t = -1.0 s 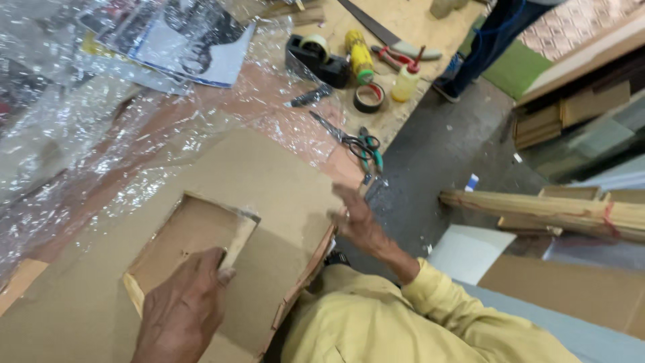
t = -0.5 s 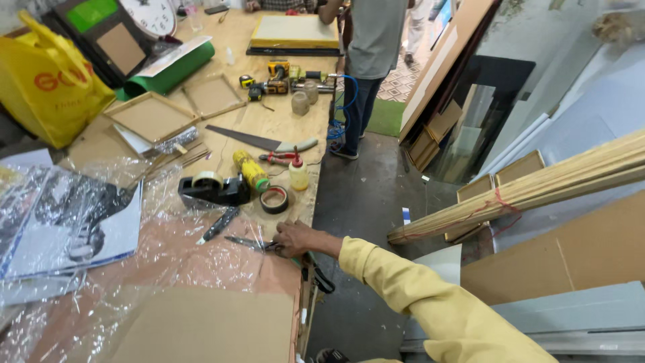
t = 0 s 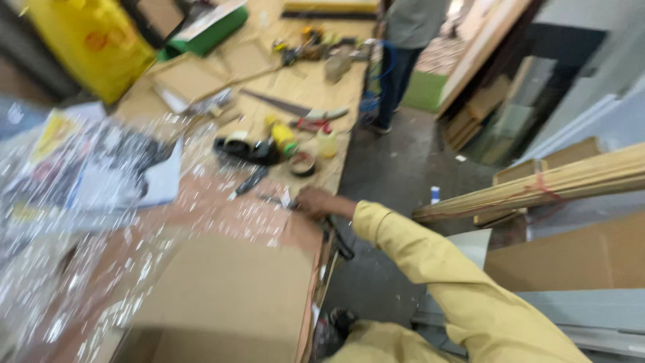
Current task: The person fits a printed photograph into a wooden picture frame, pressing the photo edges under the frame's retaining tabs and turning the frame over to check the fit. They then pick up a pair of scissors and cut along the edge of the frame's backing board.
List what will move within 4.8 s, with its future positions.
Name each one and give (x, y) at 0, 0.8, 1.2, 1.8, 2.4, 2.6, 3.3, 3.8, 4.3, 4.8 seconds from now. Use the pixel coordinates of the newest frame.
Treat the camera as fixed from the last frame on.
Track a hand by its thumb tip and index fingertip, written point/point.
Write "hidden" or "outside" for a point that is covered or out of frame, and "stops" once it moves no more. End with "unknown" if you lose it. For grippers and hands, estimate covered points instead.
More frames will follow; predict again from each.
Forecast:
large metal scissors: (286, 202) (293, 294) (298, 301) (315, 310) (346, 347) (327, 362) (302, 359) (341, 311) (297, 343) (317, 331)
right hand: (304, 215)/(301, 206) (305, 294)/(306, 292) (332, 294)/(315, 303) (330, 340)/(337, 330) outside/(385, 347) outside/(369, 358) outside/(349, 353) (403, 353)/(386, 288) (383, 360)/(367, 293) (403, 354)/(378, 284)

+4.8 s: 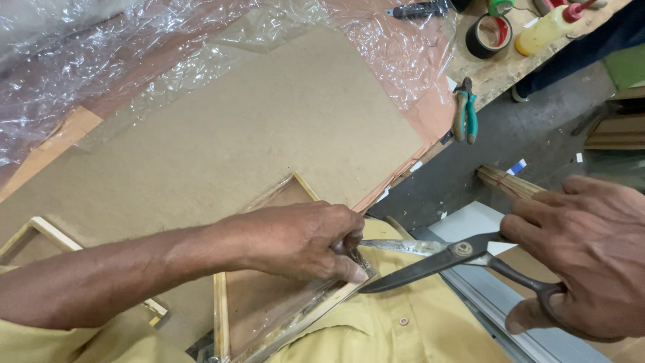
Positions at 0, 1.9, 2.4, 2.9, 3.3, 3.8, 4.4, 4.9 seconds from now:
small wooden picture frame with plastic wrap: (281, 281) hidden hidden hidden (310, 248) (302, 251) (308, 239) (307, 232)
large metal scissors: (463, 250) (460, 185) (438, 165) (438, 182) (440, 231) (417, 239) (385, 210) (381, 204)
right hand: (513, 327)/(517, 243) (462, 237)/(498, 228) (431, 202)/(441, 209) (419, 218)/(430, 222) (425, 280)/(447, 243) (405, 286)/(439, 250) (380, 252)/(413, 225) (380, 235)/(409, 222)

